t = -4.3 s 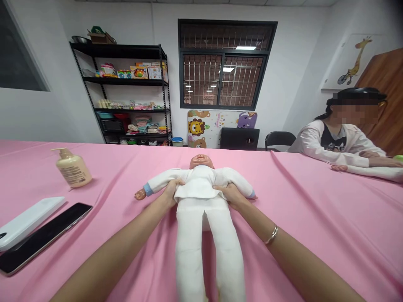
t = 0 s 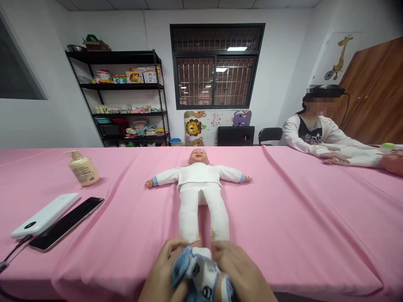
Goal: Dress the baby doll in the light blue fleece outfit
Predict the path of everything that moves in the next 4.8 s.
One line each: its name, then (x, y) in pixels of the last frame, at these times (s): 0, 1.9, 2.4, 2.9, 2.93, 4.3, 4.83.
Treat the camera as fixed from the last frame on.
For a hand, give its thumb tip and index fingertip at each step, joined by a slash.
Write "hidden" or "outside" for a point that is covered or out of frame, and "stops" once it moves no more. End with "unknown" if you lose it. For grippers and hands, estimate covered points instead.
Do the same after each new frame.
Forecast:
baby doll in white clothes: (200, 185) (198, 165) (197, 164) (197, 165) stops
light blue fleece overalls: (200, 275) (196, 206) (203, 199) (202, 206) (201, 206) (202, 211) (202, 206)
left hand: (192, 271)/(197, 251) (187, 174)/(192, 174) (192, 180)/(195, 181) (193, 180)/(193, 180) (193, 178)/(193, 177) (195, 177)/(189, 178) (201, 183)/(202, 182)
right hand: (219, 278)/(214, 277) (208, 194)/(203, 185) (211, 182)/(206, 174) (209, 194)/(203, 184) (208, 194)/(203, 184) (211, 198)/(204, 187) (206, 188)/(203, 181)

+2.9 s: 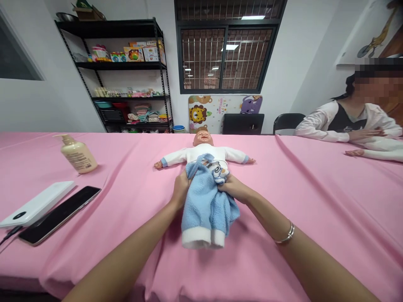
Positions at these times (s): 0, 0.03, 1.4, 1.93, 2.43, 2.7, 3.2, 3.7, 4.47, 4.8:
baby doll in white clothes: (204, 154) (204, 154) (205, 161) (204, 158) (203, 163) (202, 159) (204, 168) (205, 168) (204, 164) (202, 165)
light blue fleece overalls: (208, 201) (207, 201) (208, 207) (208, 202) (209, 193) (205, 202) (207, 225) (213, 228) (210, 200) (205, 204)
left hand: (199, 171)/(198, 171) (198, 170)/(198, 168) (200, 168)/(193, 169) (208, 176)/(208, 174) (190, 184)/(190, 185) (194, 183)/(187, 167) (205, 209)/(211, 210) (222, 212)/(231, 216) (213, 190)/(208, 174) (207, 183)/(212, 174)
right hand: (217, 189)/(210, 177) (215, 189)/(209, 176) (219, 194)/(210, 180) (213, 182)/(210, 173) (230, 172)/(228, 168) (229, 179)/(210, 170) (218, 185)/(216, 181) (222, 169)/(225, 154) (223, 175)/(219, 174) (219, 171)/(214, 171)

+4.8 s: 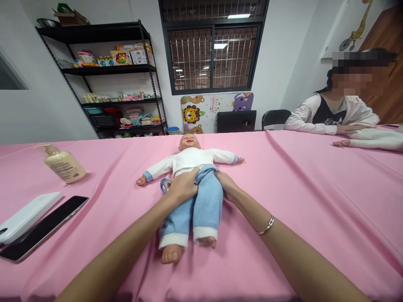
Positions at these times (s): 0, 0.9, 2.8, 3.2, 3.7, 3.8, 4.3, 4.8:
baby doll in white clothes: (192, 166) (194, 170) (203, 180) (202, 179) (203, 174) (203, 177) (204, 178) (198, 181)
light blue fleece overalls: (196, 206) (198, 195) (208, 201) (207, 201) (203, 205) (203, 206) (198, 211) (202, 201)
left hand: (197, 184)/(202, 174) (178, 168)/(179, 168) (171, 181)/(172, 181) (168, 169)/(164, 164) unknown
right hand: (209, 171)/(204, 171) (209, 177)/(206, 176) (227, 165)/(229, 168) (224, 167)/(222, 163) (161, 178)/(155, 174) (156, 179)/(150, 174) (163, 149)/(166, 140) (163, 163)/(180, 169)

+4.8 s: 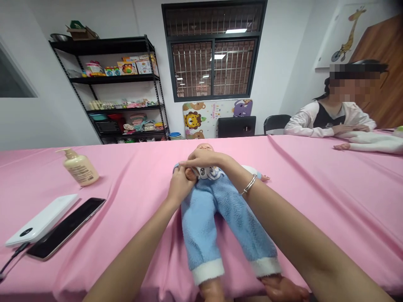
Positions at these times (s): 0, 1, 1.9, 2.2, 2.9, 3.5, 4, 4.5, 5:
right hand: (179, 164)/(194, 169) (223, 147)/(226, 148) (235, 174)/(238, 168) (252, 165)/(253, 156) (231, 165)/(222, 157) (234, 157)/(234, 166) unknown

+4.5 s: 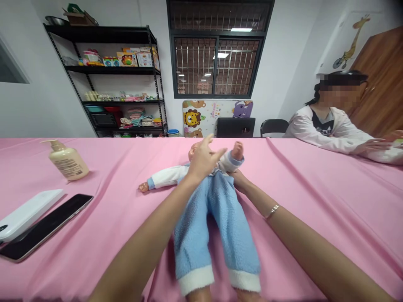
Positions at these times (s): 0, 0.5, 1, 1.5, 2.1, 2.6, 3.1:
baby doll in white clothes: (209, 180) (199, 181) (203, 181) stops
light blue fleece overalls: (212, 206) (201, 203) (206, 204) (210, 200) stops
left hand: (223, 150)/(213, 136) (187, 163)/(181, 173) (190, 173)/(186, 182) (187, 179)/(181, 184) (185, 175)/(182, 177) stops
right hand: (222, 174)/(222, 168) (239, 169)/(236, 171) (231, 170)/(233, 176) (228, 177)/(233, 179) (229, 173)/(233, 173) (191, 259)/(197, 261) (257, 257)/(253, 256)

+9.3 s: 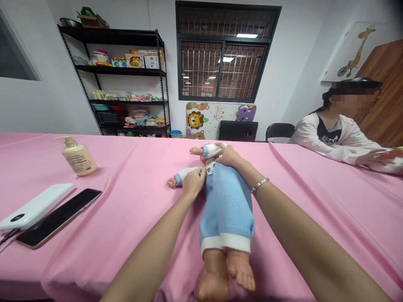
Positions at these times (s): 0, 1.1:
baby doll in white clothes: (220, 180) (202, 181)
light blue fleece overalls: (227, 201) (205, 202)
left hand: (204, 171)/(202, 175) (179, 171)/(176, 167)
right hand: (215, 160)/(216, 144) (229, 170)/(227, 173)

